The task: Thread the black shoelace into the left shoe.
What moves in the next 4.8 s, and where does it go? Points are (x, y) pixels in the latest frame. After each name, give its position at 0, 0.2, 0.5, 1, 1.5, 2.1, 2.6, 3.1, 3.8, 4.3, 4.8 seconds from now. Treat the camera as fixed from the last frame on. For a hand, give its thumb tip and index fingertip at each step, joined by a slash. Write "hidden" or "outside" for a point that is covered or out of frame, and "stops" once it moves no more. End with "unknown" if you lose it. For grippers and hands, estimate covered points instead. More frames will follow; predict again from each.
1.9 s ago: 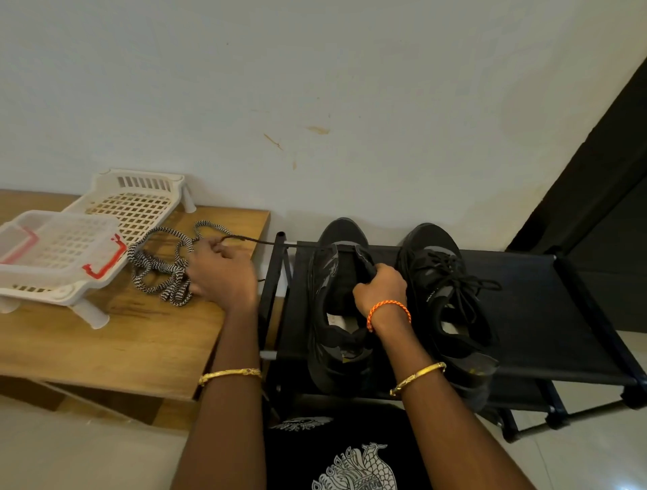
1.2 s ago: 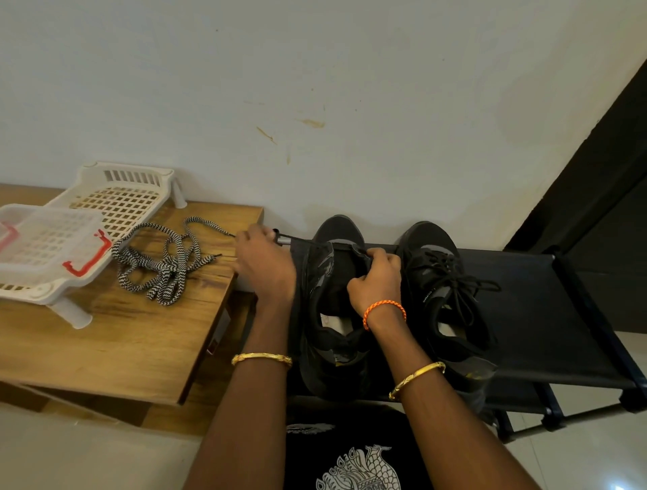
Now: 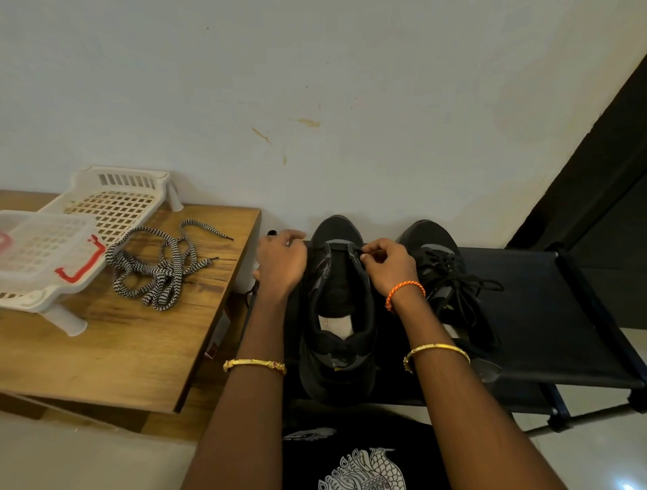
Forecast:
black shoelace: (315, 247) (327, 248) (325, 248) (309, 243) (312, 200) (349, 238) (332, 250) (322, 245) outside hidden outside
left hand: (296, 244)/(303, 235) (316, 247)/(316, 249) (294, 248)/(294, 246) (282, 236)/(291, 227) (272, 90)/(314, 74) (298, 205)/(305, 203) (311, 243)/(310, 250) (293, 229)/(295, 243) unknown
right hand: (367, 254)/(362, 251) (365, 251)/(363, 254) (361, 248)/(360, 254) (367, 238)/(364, 240) (410, 58)/(376, 59) (391, 181)/(389, 191) (355, 268)/(359, 260) (366, 227)/(365, 234) unknown

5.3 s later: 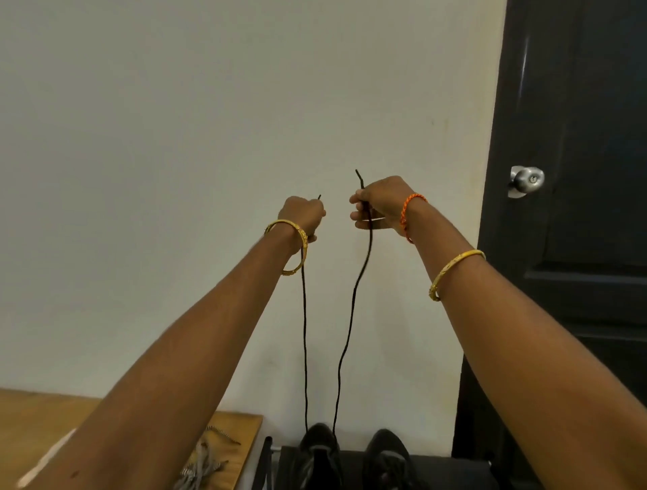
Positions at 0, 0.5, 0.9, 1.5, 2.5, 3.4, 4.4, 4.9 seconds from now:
black shoelace: (352, 313) (333, 467) (329, 473) (327, 480) (312, 463) (291, 448) (290, 444) (317, 461)
left hand: (310, 217)/(318, 221) (302, 448)/(302, 443) (304, 454)/(304, 456) (285, 457)/(284, 463) (302, 461)/(303, 456) (260, 436)/(262, 436) (261, 431)/(264, 429) (311, 458)/(308, 462)
right hand: (361, 203)/(353, 210) (348, 420)/(344, 428) (336, 443)/(335, 445) (338, 449)/(338, 447) (317, 458)/(312, 460) (331, 484)/(340, 454) (325, 456)/(331, 453) (345, 462)/(333, 455)

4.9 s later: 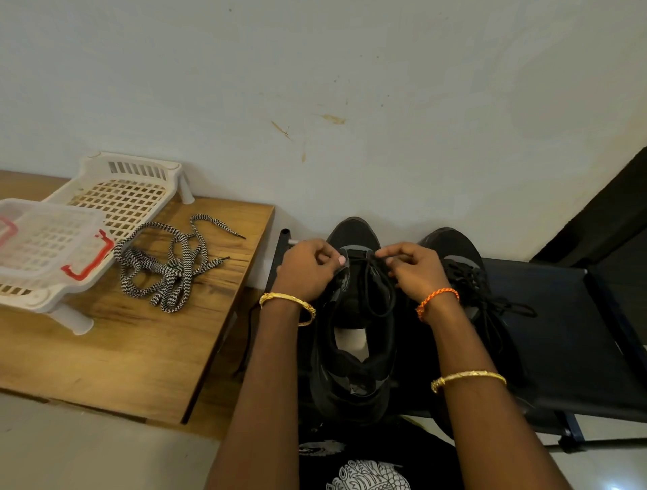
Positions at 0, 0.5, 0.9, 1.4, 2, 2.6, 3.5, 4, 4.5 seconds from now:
black shoelace: (354, 263) (311, 247) (340, 259) (315, 247) (343, 259) (338, 256) (349, 222) (350, 229) (397, 246)
left hand: (344, 258)/(341, 263) (250, 232)/(252, 228) (327, 254)/(329, 249) (283, 236)/(286, 232) (334, 256)/(332, 264) (311, 249)/(321, 250) (333, 212)/(362, 176) (245, 239)/(257, 233) (392, 239)/(399, 241)
right hand: (392, 264)/(377, 257) (395, 263)/(370, 252) (391, 261)/(361, 249) (385, 261)/(359, 253) (383, 260)/(359, 252) (382, 261)/(359, 251) (350, 236)/(335, 228) (466, 216)/(465, 218) (390, 238)/(394, 239)

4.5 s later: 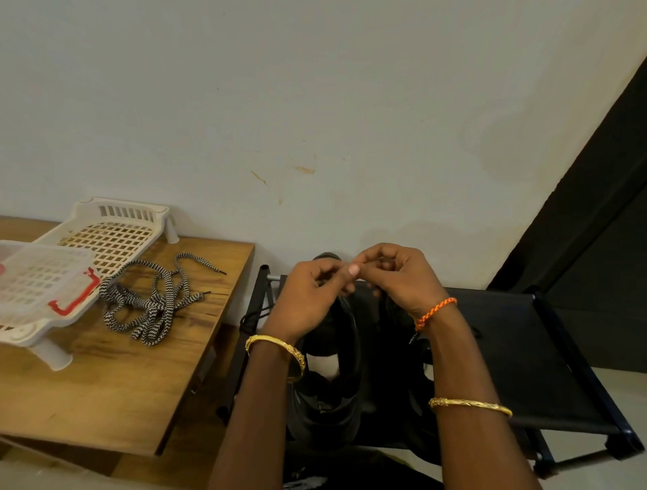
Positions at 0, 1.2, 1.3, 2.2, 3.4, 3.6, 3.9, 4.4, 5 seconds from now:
black shoelace: (358, 275) (345, 279) (347, 280) (344, 291) (350, 288) (367, 281) (364, 292) (347, 294) (343, 291)
left hand: (353, 269)/(360, 271) (340, 276)/(340, 278) (330, 279)/(329, 283) (334, 291)/(335, 288) (334, 294)/(338, 288) (331, 295)/(325, 284) (330, 312)/(318, 301) (313, 324)/(304, 304) (317, 326)/(300, 300)
right hand: (352, 268)/(355, 269) (348, 269)/(349, 274) (355, 267)/(352, 274) (359, 294)/(349, 293) (363, 283)/(361, 285) (419, 268)/(413, 270) (443, 279)/(449, 266) (368, 298)/(362, 298) (358, 290)/(356, 296)

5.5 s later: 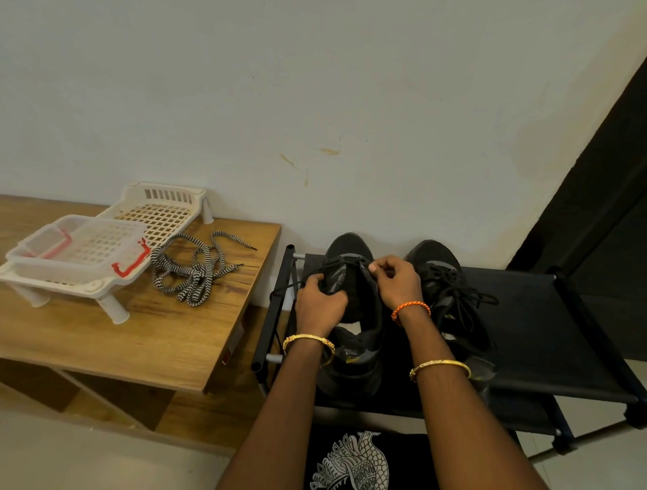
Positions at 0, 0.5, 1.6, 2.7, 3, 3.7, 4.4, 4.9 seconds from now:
black shoelace: (360, 263) (372, 261) (353, 260) (385, 245) (362, 257) (371, 256) (351, 260) (349, 265)
left hand: (341, 294)/(324, 274) (348, 270)/(334, 275) (337, 257)/(336, 270) (355, 249)/(366, 257) (333, 244)/(336, 249) (317, 254)/(328, 250) (345, 254)/(352, 252) (345, 282)/(344, 259)
right hand: (376, 266)/(372, 268) (401, 248)/(398, 255) (370, 263)/(372, 269) (416, 233)/(418, 223) (418, 244)/(415, 228) (429, 254)/(436, 236) (356, 261)/(348, 253) (360, 262)/(358, 267)

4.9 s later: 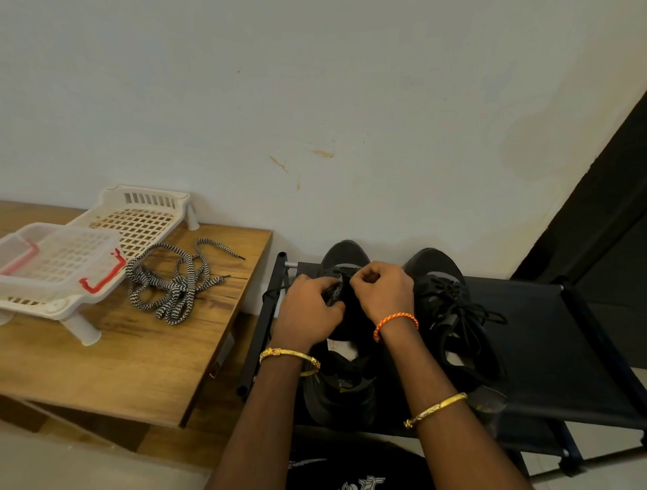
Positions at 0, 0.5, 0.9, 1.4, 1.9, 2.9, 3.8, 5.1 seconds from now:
black shoelace: (344, 278) (339, 277) (335, 278) (336, 276) (287, 282) (292, 285) (290, 265) (337, 275)
left hand: (340, 297)/(338, 271) (333, 287)/(333, 270) (322, 268)/(335, 277) (325, 268)/(326, 277) (210, 265)/(210, 264) (246, 247)/(245, 244) (233, 248)/(235, 246) (308, 232)/(336, 256)
right hand: (356, 275)/(354, 281) (343, 281)/(339, 284) (341, 281)/(337, 284) (345, 288)/(346, 277) (364, 309)/(372, 289) (362, 307)/(369, 291) (362, 307)/(368, 295) (348, 281)/(354, 279)

